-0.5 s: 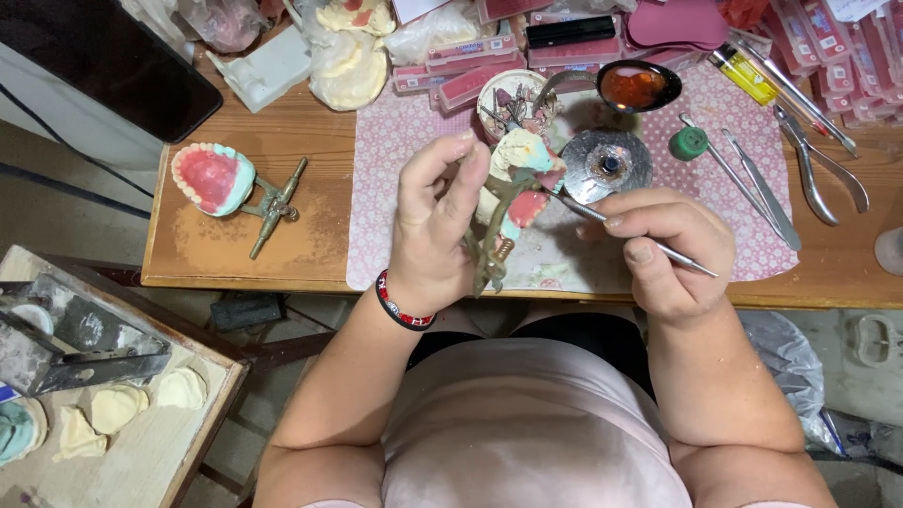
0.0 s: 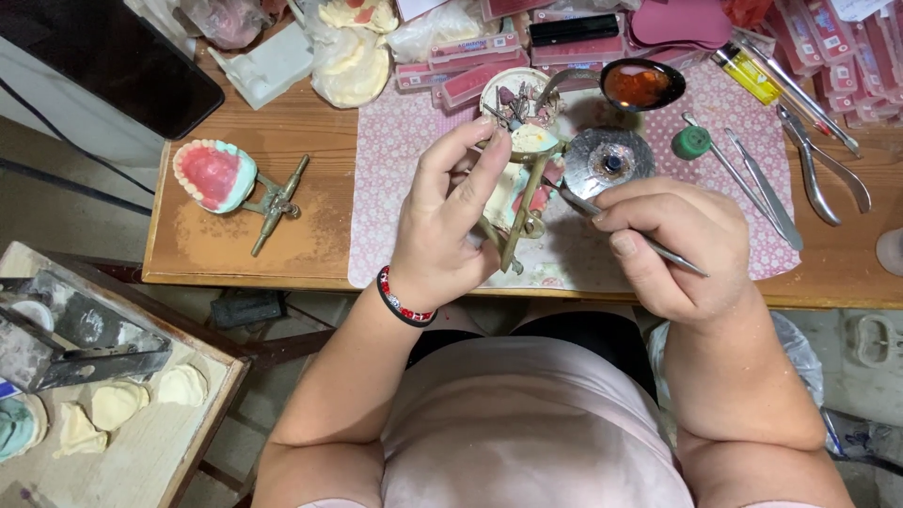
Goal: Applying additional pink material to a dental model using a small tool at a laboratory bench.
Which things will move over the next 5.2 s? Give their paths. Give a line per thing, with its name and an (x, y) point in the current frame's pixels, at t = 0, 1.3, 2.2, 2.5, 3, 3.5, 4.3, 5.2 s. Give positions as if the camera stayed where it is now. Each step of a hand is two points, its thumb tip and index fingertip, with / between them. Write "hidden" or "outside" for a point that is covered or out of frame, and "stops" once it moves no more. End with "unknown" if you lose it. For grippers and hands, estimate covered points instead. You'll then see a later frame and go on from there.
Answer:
dental model on brass articulator frame: (519, 190) (500, 197) (483, 187) (485, 189) (491, 191) (488, 191) (483, 190) (492, 192)
slim metal wax spatula: (632, 231) (625, 264) (738, 132) (744, 140) (633, 232) (639, 231) (655, 230) (621, 247)
left hand: (474, 217)/(502, 143) (513, 222)/(459, 155) (518, 219)/(442, 162) (517, 221)/(442, 165) (512, 222)/(445, 163) (510, 225)/(442, 164) (514, 220)/(436, 157) (514, 225)/(450, 167)
right hand: (620, 233)/(603, 226) (636, 286)/(610, 262) (756, 125)/(733, 120) (760, 136)/(736, 130) (650, 246)/(630, 232) (652, 246)/(635, 234) (670, 243)/(651, 235) (632, 266)/(602, 244)

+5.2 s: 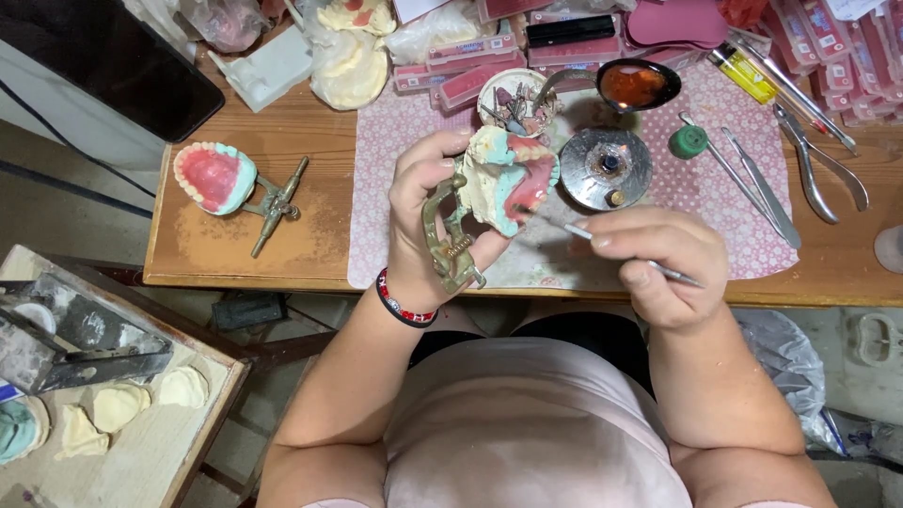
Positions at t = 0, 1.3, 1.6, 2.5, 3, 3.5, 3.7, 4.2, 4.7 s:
dental model on brass articulator frame: (490, 195) (490, 194) (494, 194) (502, 194) (502, 194) (490, 187) (480, 174) (458, 152) (454, 151)
slim metal wax spatula: (618, 248) (610, 247) (610, 247) (607, 243) (614, 243) (758, 147) (752, 149) (774, 147) (706, 190)
left hand: (512, 227)/(448, 171) (508, 219)/(449, 169) (507, 216)/(454, 168) (510, 221)/(461, 168) (514, 220)/(464, 164) (517, 224)/(446, 144) (510, 210)/(419, 123) (495, 211)/(406, 117) (491, 209)/(421, 112)
right hand: (629, 267)/(600, 246) (626, 263)/(598, 245) (618, 259)/(591, 241) (617, 256)/(589, 239) (625, 256)/(597, 241) (759, 141)/(746, 132) (756, 152)/(746, 143) (771, 231)/(775, 153) (719, 197)/(707, 189)

